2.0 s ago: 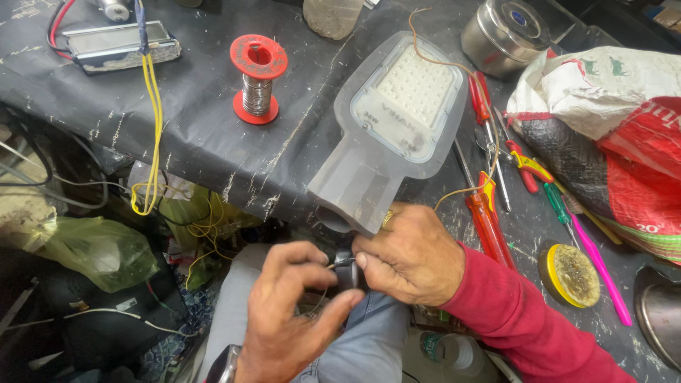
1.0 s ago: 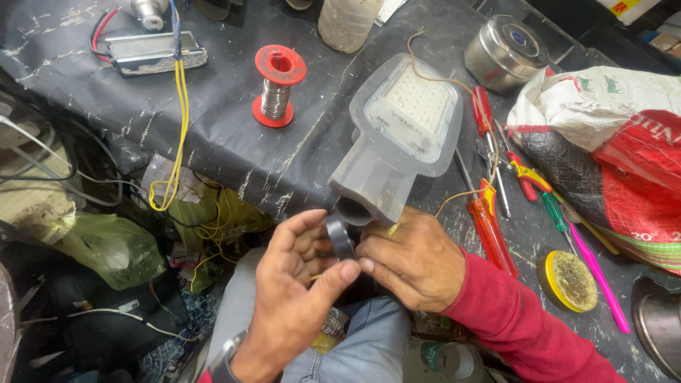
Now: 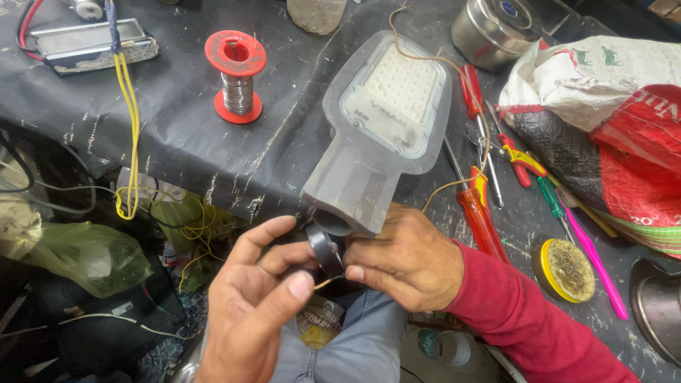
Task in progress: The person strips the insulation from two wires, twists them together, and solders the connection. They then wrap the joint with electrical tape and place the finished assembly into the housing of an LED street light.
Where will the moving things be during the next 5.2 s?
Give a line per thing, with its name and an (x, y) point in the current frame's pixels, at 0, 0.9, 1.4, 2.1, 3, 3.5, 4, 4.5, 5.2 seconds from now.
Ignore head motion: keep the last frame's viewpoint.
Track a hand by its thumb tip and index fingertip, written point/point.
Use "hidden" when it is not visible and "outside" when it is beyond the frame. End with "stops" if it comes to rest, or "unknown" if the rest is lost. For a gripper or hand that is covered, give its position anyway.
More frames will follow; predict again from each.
black electrical tape roll: (325, 250) (332, 253) (350, 315) (334, 289) (326, 260) (334, 275) hidden hidden hidden
lamp lead with yellow sleeve: hidden hidden hidden hidden (358, 245) (354, 253) (355, 254) (349, 257) (367, 256)
left hand: (300, 285)/(291, 225) (349, 285)/(305, 235) (330, 343)/(330, 301) (334, 338)/(317, 258) (340, 283)/(323, 268) (343, 286)/(324, 281) (357, 283)/(341, 282) (344, 285)/(335, 281) (373, 280)/(358, 297)
right hand: (351, 279)/(359, 269) (357, 272)/(363, 271) (352, 276)/(359, 270) (356, 277)/(365, 274) (382, 316)/(390, 298) (355, 283)/(342, 295) (365, 285)/(350, 261) (351, 302)/(349, 290) (370, 308)/(367, 296)

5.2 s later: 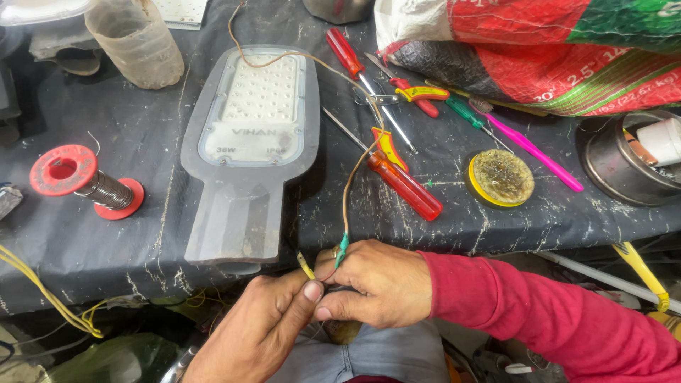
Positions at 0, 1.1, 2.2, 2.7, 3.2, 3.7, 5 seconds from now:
long brown wire: (376, 109) (376, 109) (376, 109) (376, 109) (355, 113) (419, 119) (450, 236)
thin brown wire with black-taped joint: hidden hidden hidden (312, 303) (267, 278) stops
lamp lead with yellow sleeve: (305, 266) (297, 272) (290, 271) (284, 273) (293, 265) (279, 268) (295, 256)
left hand: (317, 287)/(319, 305) (289, 290)/(275, 284) (296, 300)/(293, 283) (281, 295)/(274, 286) (329, 289)/(339, 264) (319, 295)/(327, 283) (306, 319)/(317, 287)
right hand: (320, 317)/(322, 302) (345, 340)/(365, 329) (344, 291)/(356, 273) (349, 294)/(358, 276) (350, 298)/(353, 283) (370, 265)/(351, 249) (425, 153)/(412, 75)

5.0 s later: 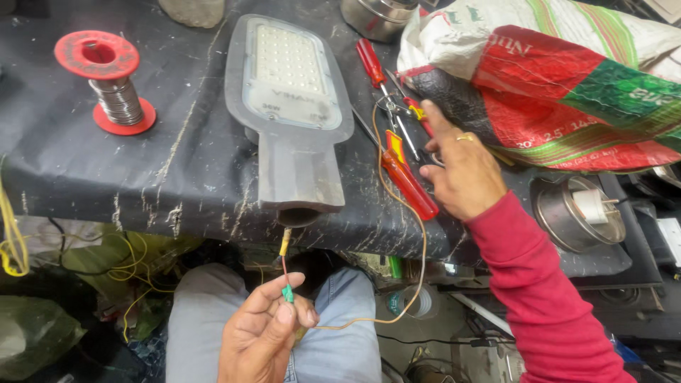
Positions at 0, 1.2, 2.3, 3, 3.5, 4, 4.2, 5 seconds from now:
red and yellow wire cutters: (401, 119) hidden (280, 322) (271, 340) (253, 344) (243, 349) (242, 351) (239, 356)
long brown wire: (424, 250) (363, 271) (350, 271) (331, 277) (301, 288) (290, 292) (279, 294) (259, 298)
lamp lead with yellow sleeve: (285, 243) (276, 242) (270, 241) (259, 241) stops
left hand: (286, 306)/(298, 278) (251, 298)/(267, 289) (256, 317)/(256, 303) (209, 327)/(213, 293) (193, 340)/(175, 310) (184, 348)/(156, 316) (175, 359)/(142, 318) (176, 349)/(179, 339)
right hand: (423, 171)/(427, 106) (382, 344)/(370, 288) (302, 374)/(247, 315) outside/(241, 317) outside/(212, 324) outside/(207, 333) outside/(213, 344) outside/(226, 351)

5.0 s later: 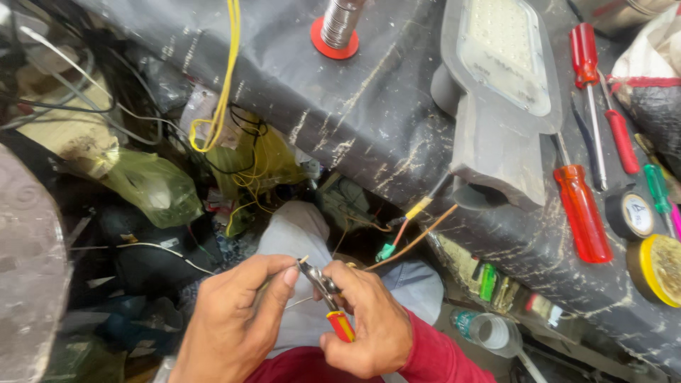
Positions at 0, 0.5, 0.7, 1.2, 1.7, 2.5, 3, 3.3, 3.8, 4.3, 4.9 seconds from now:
red and yellow wire cutters: (334, 309) (327, 312) (334, 303) (422, 305) (425, 294) (411, 295) (557, 235) outside (622, 142) stops
long brown wire: (375, 266) (372, 276) (392, 290) (465, 274) (466, 267) (476, 264) (452, 269) (439, 311) (423, 311) (423, 295) (536, 266)
lamp lead with yellow sleeve: (418, 209) (418, 209) (418, 209) (418, 209) (423, 213) (429, 213) (432, 214) (432, 214) (432, 214) (443, 216) (447, 224)
left hand: (290, 277)/(293, 269) (291, 291)/(257, 297) (298, 287)/(263, 312) (382, 271)/(372, 237) (379, 262)/(381, 244) (421, 225)/(395, 224) (404, 229)/(386, 233) (352, 248)/(369, 248) (372, 264)/(372, 250) (379, 264)/(381, 248) (410, 276)/(418, 257)
right hand: (328, 343)/(321, 298) (325, 340)/(318, 306) (325, 342)/(319, 288) (434, 363)/(386, 298) (430, 343)/(403, 297) (420, 346)/(392, 298) outside/(386, 362) (615, 202)/outside (440, 274)/(462, 272) (415, 254)/(426, 244) (432, 276)/(438, 260)

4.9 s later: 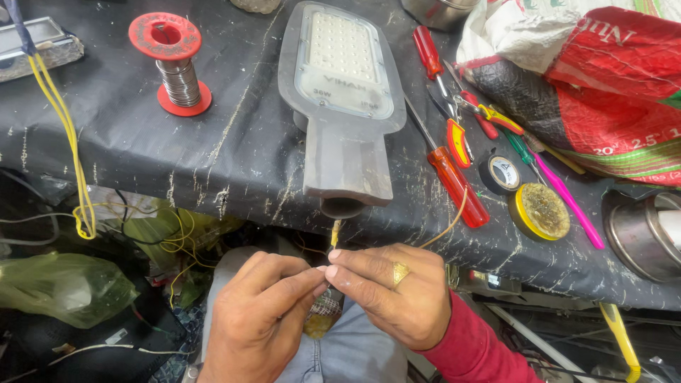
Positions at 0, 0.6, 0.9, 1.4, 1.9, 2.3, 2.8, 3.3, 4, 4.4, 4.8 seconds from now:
long brown wire: (424, 245) (367, 303) (362, 300) (361, 314) (421, 275) (459, 273) (373, 303) (444, 263) (364, 301) (429, 282) (362, 313)
left hand: (324, 288)/(323, 269) (345, 264)/(355, 270) (350, 263)/(358, 265) (351, 257)/(353, 267) (352, 253)/(351, 255) (351, 256)/(354, 262) (352, 256)/(356, 267) (357, 258)/(360, 265) (354, 257)/(355, 264) (357, 258)/(355, 258) (351, 257)/(351, 263)
right hand: (340, 282)/(334, 268) (360, 263)/(371, 261) (360, 265)/(368, 257) (359, 267)/(372, 260) (359, 276)/(360, 262) (368, 263)/(384, 259) (373, 267)/(376, 264) (369, 265)/(373, 259) (368, 262)/(381, 251) (365, 266)/(363, 265) (356, 274)/(381, 248)

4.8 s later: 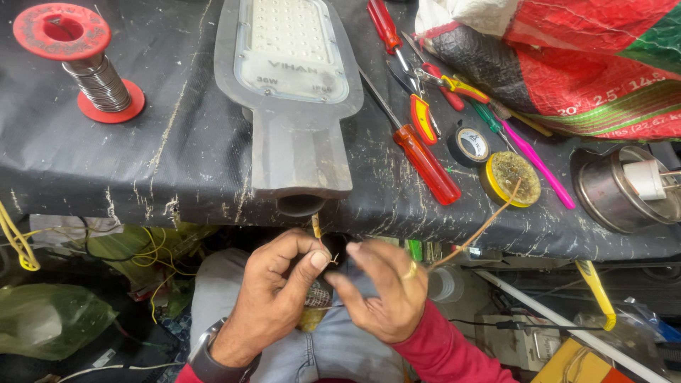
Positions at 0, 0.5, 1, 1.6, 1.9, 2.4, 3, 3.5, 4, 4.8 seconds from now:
red spool of solder wire: (87, 66) (87, 66) (87, 66) (87, 66) (87, 66) (87, 66) (87, 66) hidden hidden (327, 313)
round yellow flux tin: (511, 179) (511, 179) (511, 179) (511, 179) (511, 179) (511, 179) (511, 179) (511, 179) (511, 179) (583, 281)
long brown wire: (346, 306) (339, 301) (344, 295) (351, 293) (350, 294) (343, 292) (373, 275) (414, 272) stops
left hand: (324, 254)/(325, 259) (323, 257)/(327, 263) (326, 254)/(323, 259) (330, 254)/(329, 259) (328, 255)/(327, 257) (318, 259)/(323, 262) (308, 255)/(310, 247) unknown
right hand: (330, 272)/(351, 243) (337, 265)/(345, 250) (338, 263)/(342, 256) (344, 258)/(350, 246) (341, 263)/(342, 259) (333, 266)/(343, 255) (355, 288)/(353, 252) (549, 226)/(594, 214) (494, 215)/(570, 148) (534, 283)/outside

